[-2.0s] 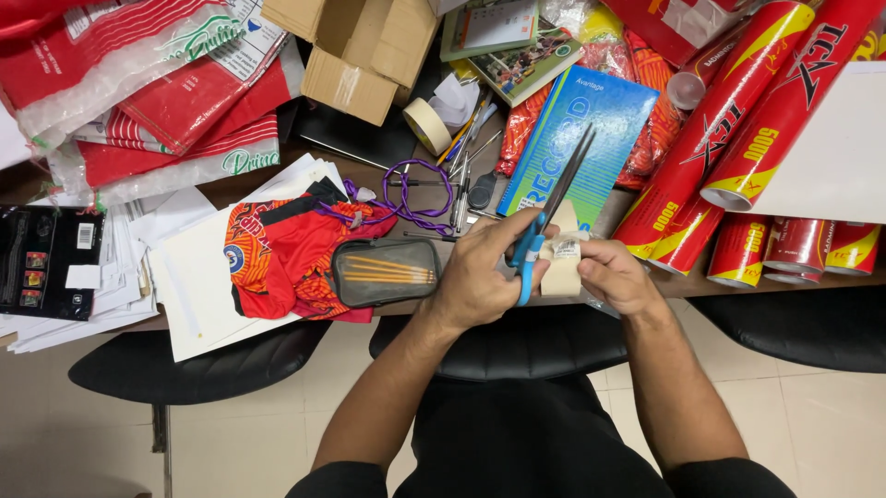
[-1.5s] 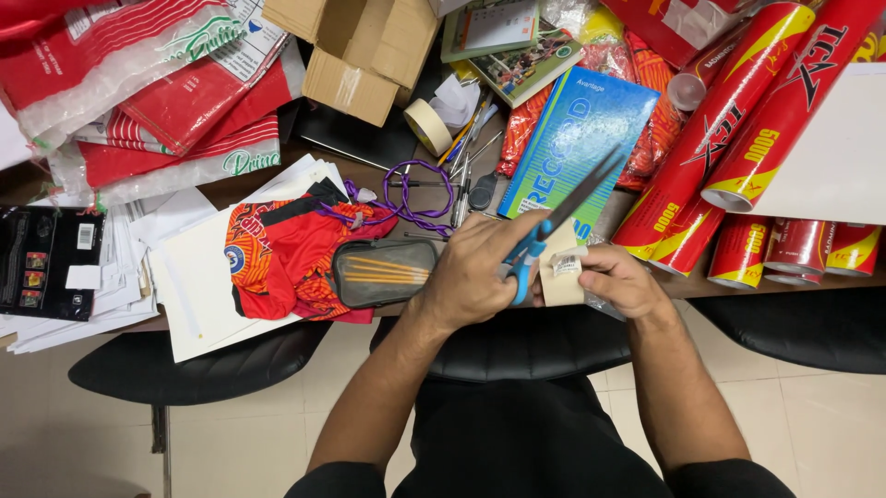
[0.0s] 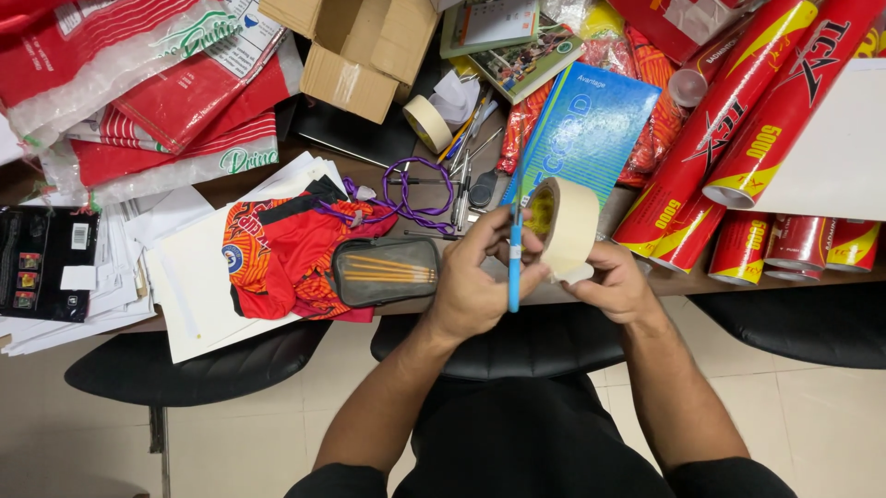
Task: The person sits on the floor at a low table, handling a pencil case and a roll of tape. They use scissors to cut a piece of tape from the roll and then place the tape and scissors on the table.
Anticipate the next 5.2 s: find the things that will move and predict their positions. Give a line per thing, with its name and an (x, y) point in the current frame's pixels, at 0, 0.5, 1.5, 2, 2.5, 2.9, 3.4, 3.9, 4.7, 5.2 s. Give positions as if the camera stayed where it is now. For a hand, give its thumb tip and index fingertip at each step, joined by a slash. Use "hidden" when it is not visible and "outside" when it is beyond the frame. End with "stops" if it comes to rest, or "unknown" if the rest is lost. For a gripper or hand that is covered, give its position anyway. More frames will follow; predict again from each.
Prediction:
blue-handled scissors: (516, 228) (511, 222) (508, 241) (516, 231) (509, 231) (491, 225) (485, 236) (486, 236) (405, 240) (281, 257)
wide masking tape roll: (561, 227) (553, 224) (572, 225) (570, 239) (542, 223) (519, 212) (517, 231) (512, 237) (435, 230) (308, 240)
yellow label scrap: hidden hidden hidden hidden (566, 223) (554, 217) (594, 179) (554, 221) (536, 235) (453, 236)
left hand: (541, 269)/(523, 206) (529, 247)/(509, 197) (539, 270)/(514, 216) (538, 278)/(529, 226) (544, 256)/(508, 202) (512, 245)/(486, 196) (505, 264)/(482, 215) (501, 271)/(483, 217) (436, 263)/(401, 218) (316, 269)/(274, 237)
right hand: (571, 285)/(555, 260) (555, 281)/(546, 251) (612, 244)/(574, 189) (581, 240)/(556, 192) (550, 224)/(538, 215) (577, 216)/(567, 226) (600, 185)/(614, 207) (535, 239)/(552, 224) (564, 222)/(537, 226) (460, 230)/(458, 228)

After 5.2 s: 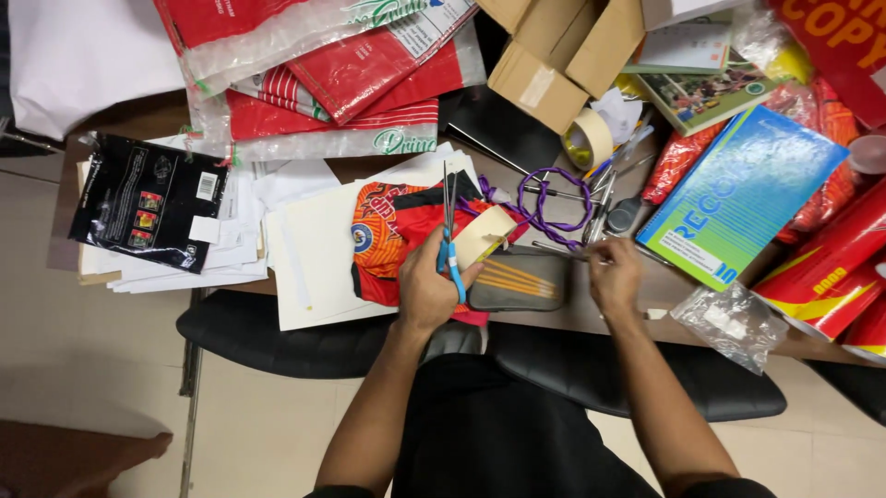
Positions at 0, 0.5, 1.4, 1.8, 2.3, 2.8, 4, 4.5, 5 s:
blue-handled scissors: (448, 246) (506, 238) (518, 242) (535, 250) (557, 272) (698, 292) (833, 342) (810, 309) (826, 352)
wide masking tape roll: (482, 235) (539, 245) (548, 252) (571, 240) (634, 268) (751, 293) outside (857, 292) (798, 283)
yellow label scrap: (583, 253) (600, 259) (630, 269) stops
left hand: (482, 267)/(446, 224) (528, 277)/(515, 223) (532, 280)/(531, 228) (563, 285)/(546, 232) (546, 295)/(572, 242) (722, 326)/(741, 267) (796, 345)/(862, 320) (775, 336)/(844, 289) (811, 393)/(860, 311)
right hand: (594, 249)/(594, 247) (602, 298)/(606, 296) (646, 283)/(649, 279) (573, 299)/(571, 276) (652, 307)/(653, 269) (724, 346)/(742, 317) (880, 373)/(877, 355) (828, 349)/(852, 298) (789, 331)/(797, 291)

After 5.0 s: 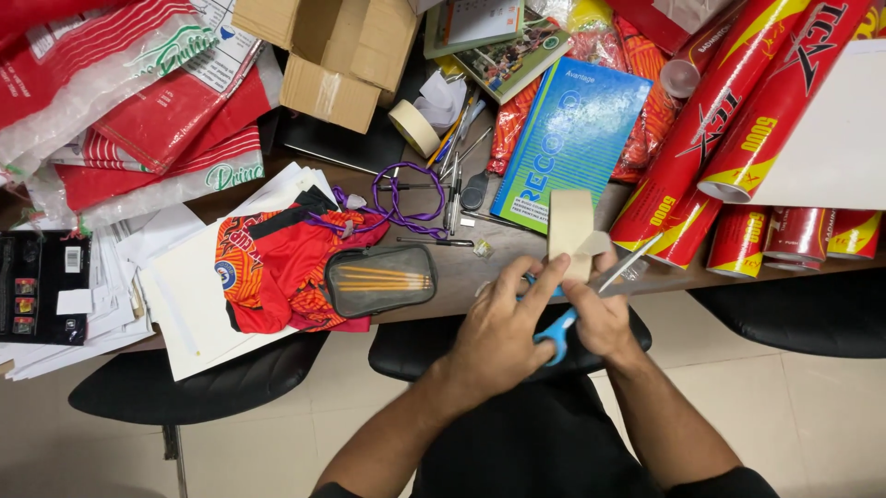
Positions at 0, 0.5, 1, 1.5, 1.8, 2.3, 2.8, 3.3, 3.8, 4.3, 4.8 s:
blue-handled scissors: (581, 299) (626, 343) (636, 357) (632, 346) (623, 339) (623, 336) (614, 329) (598, 323) (597, 321) (584, 319) (589, 316)
wide masking tape roll: (570, 235) (587, 265) (603, 269) (596, 260) (592, 252) (587, 250) (579, 248) (577, 242) stops
left hand: (558, 344)/(562, 258) (564, 308)/(560, 292) (573, 318)/(568, 306) (564, 309)/(559, 300) (557, 299)/(553, 292) (557, 299)/(549, 288) (546, 298)/(540, 287) (532, 283)/(528, 276) (529, 284)/(529, 270) (521, 277)/(519, 269) (528, 279)/(528, 269)
right hand: (571, 283)/(573, 243) (605, 322)/(602, 287) (601, 337)/(581, 305) (600, 320)/(588, 289) (590, 316)/(562, 295) (587, 300)/(583, 277) (578, 308)/(561, 294) (569, 304)/(569, 276) (573, 302)/(572, 283) (569, 302)/(559, 270) (570, 302)/(564, 281)

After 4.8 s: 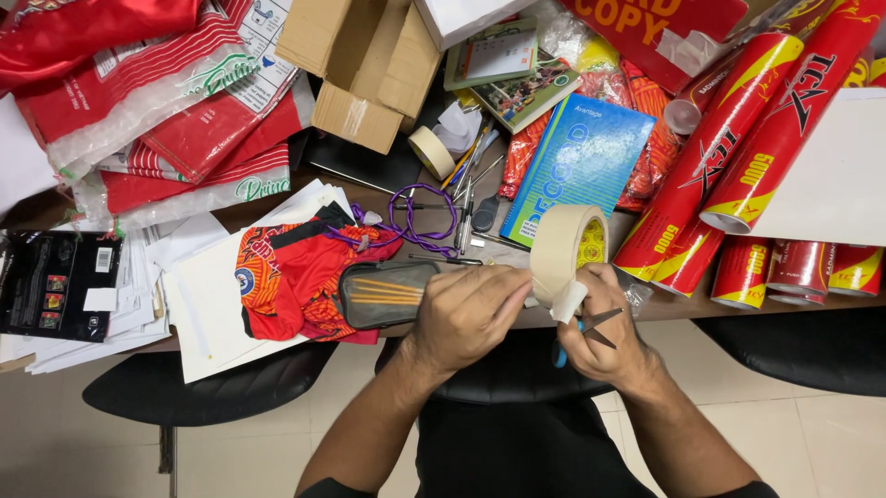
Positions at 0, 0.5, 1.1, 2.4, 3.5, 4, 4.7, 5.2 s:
blue-handled scissors: (583, 328) (567, 329) (585, 321) (581, 329) (570, 325) (592, 317) (626, 301) (611, 310)
wide masking tape roll: (569, 252) (560, 252) (556, 257) (533, 263) (523, 265) (554, 253) (609, 247) (592, 258)
torn strip of masking tape: hidden hidden hidden (555, 318) (554, 316) (530, 332) (508, 290) (498, 291)
left hand: (524, 286)/(523, 275) (512, 282)/(506, 279) (532, 293)/(524, 267) (540, 307)/(558, 296) (527, 306)/(540, 291) (516, 316)/(527, 299) (501, 298)/(499, 297) (501, 294)/(481, 291)
right hand: (565, 314)/(560, 292) (555, 314)/(549, 280) (572, 310)/(564, 276) (553, 320)/(543, 271) (543, 314)/(534, 266) (567, 302)/(567, 254) (616, 272)/(616, 238) (604, 284)/(600, 251)

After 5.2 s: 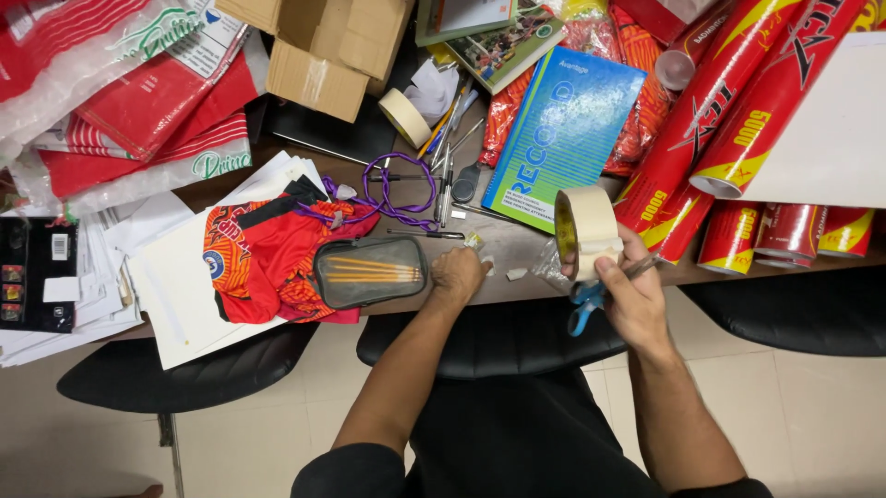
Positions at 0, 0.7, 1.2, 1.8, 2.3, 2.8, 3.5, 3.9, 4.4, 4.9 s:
blue-handled scissors: (606, 286) (534, 281) (482, 261) (499, 283) (395, 267) (350, 244) (344, 261) (330, 254) (314, 251) (308, 239)
wide masking tape roll: (587, 232) (561, 219) (564, 230) (549, 229) (488, 228) (390, 246) (362, 241) (351, 236) (341, 233) (338, 228)
left hand: (492, 267)/(471, 264) (538, 295)/(543, 284) (455, 236)/(470, 235) (508, 282)/(520, 272) (399, 267)/(412, 244) (374, 253)/(378, 256) (364, 252)/(365, 255) (348, 249)/(353, 253) (335, 244)/(340, 254) (319, 222)/(330, 232)
right hand: (600, 260)/(596, 224) (581, 224)/(573, 208) (555, 255)/(562, 221) (560, 251)/(557, 227) (489, 256)/(488, 230) (410, 272)/(397, 248) (390, 247)/(396, 245) (379, 239)/(380, 241) (365, 240)/(368, 247) (362, 233)/(364, 241)

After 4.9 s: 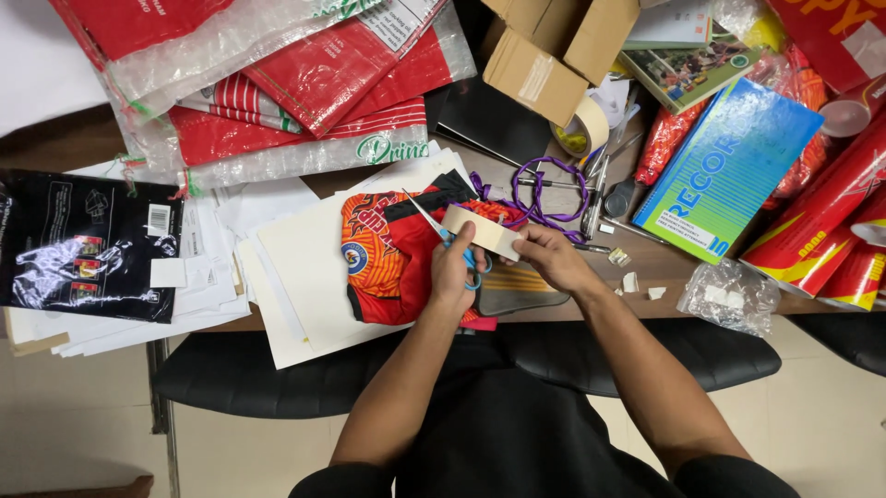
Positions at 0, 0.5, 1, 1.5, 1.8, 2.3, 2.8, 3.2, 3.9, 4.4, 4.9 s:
blue-handled scissors: (450, 241) (448, 288) (500, 300) (517, 283) (516, 278) (521, 282) (520, 277) (517, 279) (509, 292) (508, 303) (513, 298)
wide masking tape roll: (480, 232) (486, 228) (496, 220) (488, 231) (479, 247) (485, 235) (486, 229) (488, 228) (467, 183) stops
small cut piece of masking tape: hidden hidden (537, 231) (536, 240) (529, 242) (531, 236) (532, 234) (534, 234) (548, 241) (647, 263) (646, 268)
left hand: (469, 225)/(475, 236) (445, 300)/(448, 289) (507, 353)/(509, 321) (520, 324)/(525, 302) (520, 320)/(528, 298) (528, 321)/(537, 297) (530, 316)/(538, 293) (528, 316)/(530, 298) (498, 341)/(528, 308) (505, 345)/(515, 318) (514, 338)/(519, 313)
right hand: (514, 242)/(511, 249) (517, 243)/(519, 250) (542, 232)/(542, 241) (537, 237)/(539, 248) (531, 240)/(538, 251) (536, 232)/(538, 246) (536, 231)/(538, 244) (535, 231)/(536, 243) (554, 233)/(554, 239) (636, 265)/(653, 264) (649, 254)/(667, 260)

